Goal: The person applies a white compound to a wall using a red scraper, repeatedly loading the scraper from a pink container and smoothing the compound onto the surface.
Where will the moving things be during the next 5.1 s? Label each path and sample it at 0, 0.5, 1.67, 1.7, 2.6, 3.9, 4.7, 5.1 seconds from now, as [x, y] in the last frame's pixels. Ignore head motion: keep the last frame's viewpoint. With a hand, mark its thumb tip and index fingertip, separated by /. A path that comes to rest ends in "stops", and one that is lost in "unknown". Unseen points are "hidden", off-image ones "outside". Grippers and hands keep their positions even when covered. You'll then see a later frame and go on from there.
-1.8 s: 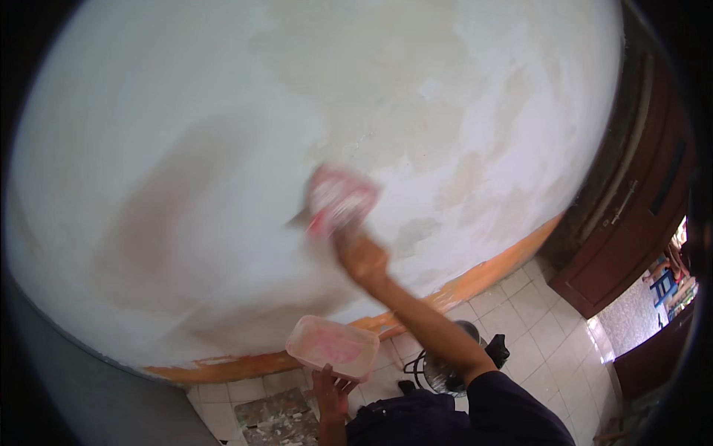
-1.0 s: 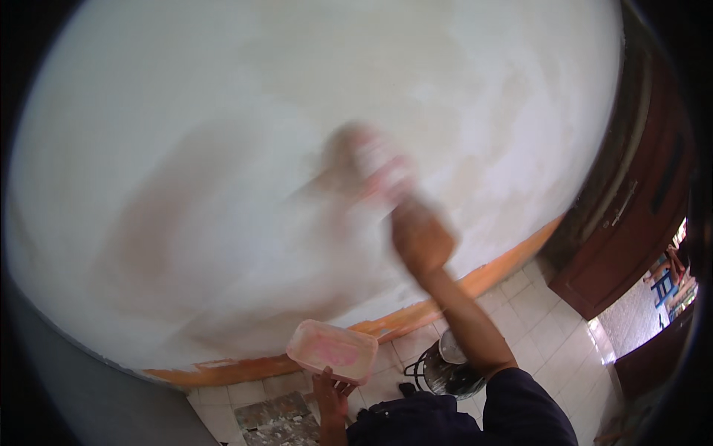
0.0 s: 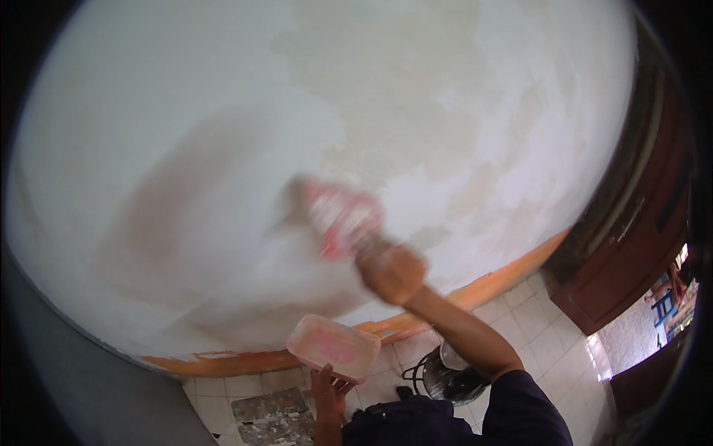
red plastic scraper: [345, 219] [310, 247] [364, 354] [360, 355] [386, 323] [308, 192] [404, 174] [337, 238]
pink plastic container: [333, 348] [331, 349] [346, 352] [347, 353] [363, 352] [309, 352] stops
left hand: [328, 365]/[325, 358] [325, 366]/[323, 359] [347, 382]/[338, 356] [349, 382]/[340, 357] [353, 370]/[355, 359] [295, 373]/[307, 363] stops
right hand: [369, 253]/[363, 246] [332, 282]/[323, 277] [381, 359]/[378, 348] [380, 363]/[376, 352] [408, 324]/[407, 323] [307, 232]/[301, 226] [413, 211]/[411, 200] [353, 259]/[349, 256]

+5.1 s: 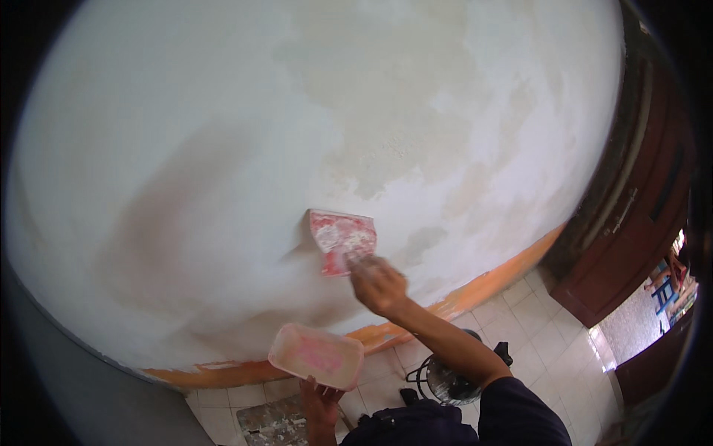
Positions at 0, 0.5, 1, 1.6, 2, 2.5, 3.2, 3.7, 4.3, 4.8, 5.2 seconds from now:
red plastic scraper: [343, 240] [344, 237] [371, 206] [333, 241] [382, 168] [395, 148] [389, 168] [394, 131] [388, 117] [454, 112] [351, 241]
pink plastic container: [316, 356] [316, 354] [313, 354] [315, 354] [311, 356] [311, 359] [310, 362] [316, 359] [309, 363] [305, 369] [305, 357]
left hand: [306, 376]/[314, 367] [306, 374]/[313, 365] [303, 376]/[310, 367] [306, 375]/[312, 366] [302, 377]/[308, 368] [302, 380]/[309, 372] [301, 385]/[312, 373] [308, 378]/[318, 371] [303, 383]/[306, 375] [297, 389]/[312, 380] [294, 380]/[300, 370]
right hand: [360, 260]/[357, 257] [359, 267]/[352, 262] [388, 240]/[380, 229] [352, 264]/[344, 259] [386, 210]/[381, 206] [402, 185]/[399, 178] [397, 210]/[392, 203] [397, 175]/[392, 164] [391, 173]/[386, 164] [466, 147]/[467, 140] [381, 261]/[374, 255]

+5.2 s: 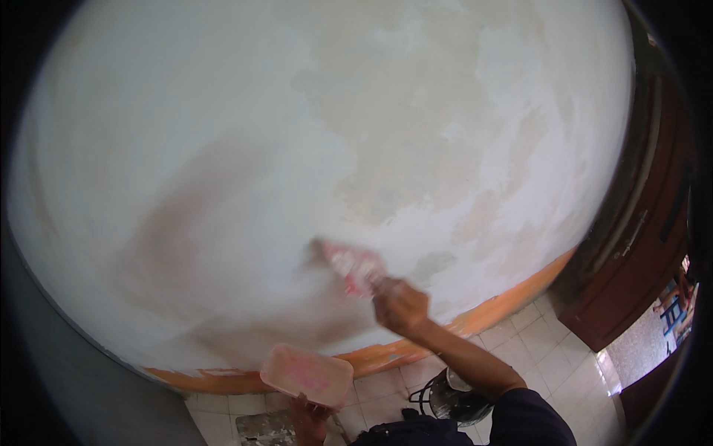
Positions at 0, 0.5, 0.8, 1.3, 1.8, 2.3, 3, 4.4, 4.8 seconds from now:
red plastic scraper: [355, 269] [352, 243] [354, 270] [317, 292] [338, 261] [393, 187] [389, 183] [303, 268] [385, 325]
pink plastic container: [306, 375] [304, 381] [296, 390] [292, 388] [287, 388] [288, 384] [272, 394] [282, 391] [328, 381]
left hand: [294, 396]/[301, 387] [316, 411]/[303, 394] [291, 407]/[298, 397] [286, 408]/[294, 398] [281, 404]/[293, 396] [282, 400]/[294, 395] [265, 412]/[281, 406] [278, 410]/[287, 402] [319, 404]/[317, 391]
right hand: [383, 288]/[376, 283] [354, 278]/[350, 273] [378, 295]/[374, 290] [344, 308]/[339, 306] [347, 292]/[343, 291] [391, 224]/[390, 222] [387, 224]/[385, 220] [327, 310]/[316, 295] [410, 354]/[410, 347]

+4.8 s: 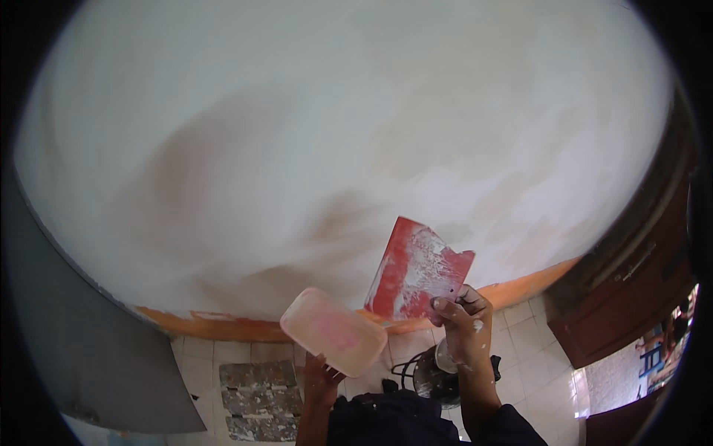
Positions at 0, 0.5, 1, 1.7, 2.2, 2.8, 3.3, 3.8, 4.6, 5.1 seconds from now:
red plastic scraper: [419, 271] [403, 309] [379, 355] [390, 326] [382, 333] [373, 342] [380, 334] [389, 329] [382, 341] [406, 325]
pink plastic container: [333, 331] [376, 328] [380, 328] [372, 335] [371, 338] [386, 343] [377, 340] [380, 338] stops
left hand: [322, 355]/[319, 342] [362, 351]/[360, 333] [377, 357]/[362, 338] [372, 364]/[359, 341] [373, 366]/[361, 344] [381, 367]/[374, 350] [367, 365]/[368, 347] [365, 359]/[376, 347] [376, 365]/[369, 350] [366, 359]/[367, 349]
right hand: [439, 305]/[440, 298] [432, 324]/[429, 307] [401, 372]/[394, 356] [411, 358]/[403, 342] [401, 346]/[395, 334] [392, 351]/[390, 342] [401, 346]/[399, 336] [405, 338]/[405, 329] [403, 343]/[402, 337] [430, 324]/[427, 325]

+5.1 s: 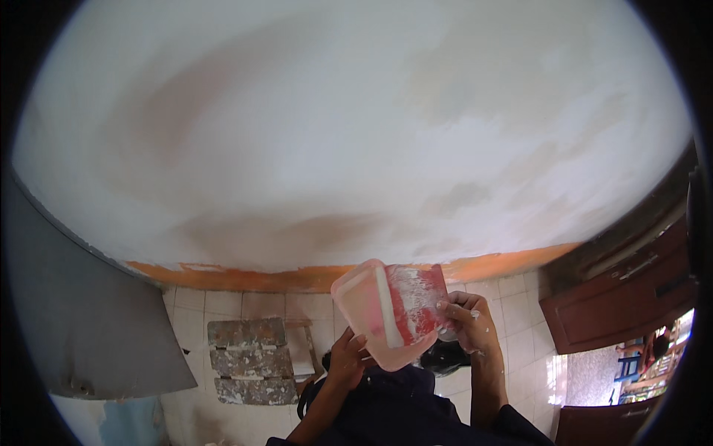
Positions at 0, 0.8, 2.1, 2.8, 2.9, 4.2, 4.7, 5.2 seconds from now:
red plastic scraper: [413, 302] [616, 34] [432, 59] [571, 19] [545, 20] [376, 93] [365, 104] [338, 126]
pink plastic container: [383, 314] [386, 295] [345, 287] [339, 282] [340, 281] [329, 280] [326, 283] [322, 284]
left hand: [363, 335]/[365, 321] [359, 314]/[367, 303] [324, 307]/[335, 299] [319, 303]/[332, 295] [318, 302]/[332, 294] [308, 303]/[317, 294] [305, 305]/[315, 296] [304, 307]/[313, 298]
right hand: [442, 305]/[438, 304] [623, 65]/[623, 59] [485, 97]/[480, 83] [560, 67]/[564, 53] [526, 74]/[530, 57] [422, 137]/[418, 129] [411, 142]/[409, 124] [365, 172]/[358, 152]

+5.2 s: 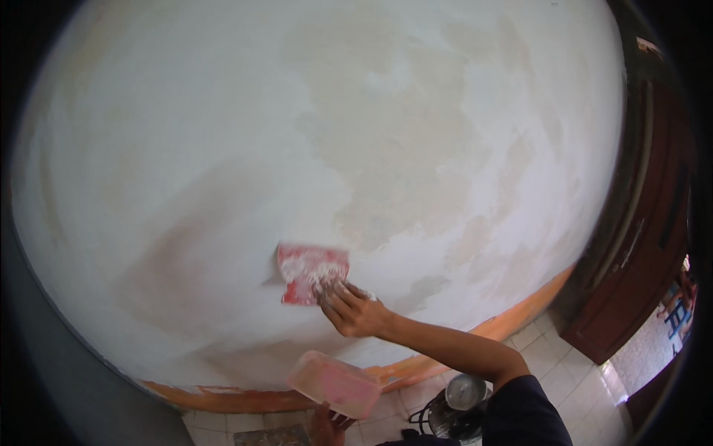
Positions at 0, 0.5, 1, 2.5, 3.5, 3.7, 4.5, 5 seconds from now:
red plastic scraper: [312, 272] [392, 303] [382, 370] [376, 394] [382, 374] [396, 364] [465, 146] [474, 159]
pink plastic container: [334, 385] [350, 376] [365, 380] [372, 391] [371, 393] [377, 388] [375, 380] [355, 379]
left hand: [323, 404]/[329, 397] [341, 399]/[339, 387] [369, 408]/[358, 390] [375, 414]/[364, 399] [379, 413]/[366, 399] [376, 410]/[368, 398] [359, 402]/[366, 393] [341, 402]/[351, 392]
right hand: [336, 296]/[328, 286] [419, 305]/[416, 305] [405, 377]/[400, 369] [395, 405]/[391, 393] [401, 376]/[404, 375] [417, 365]/[417, 368] [473, 190]/[471, 177] [473, 202]/[474, 192]

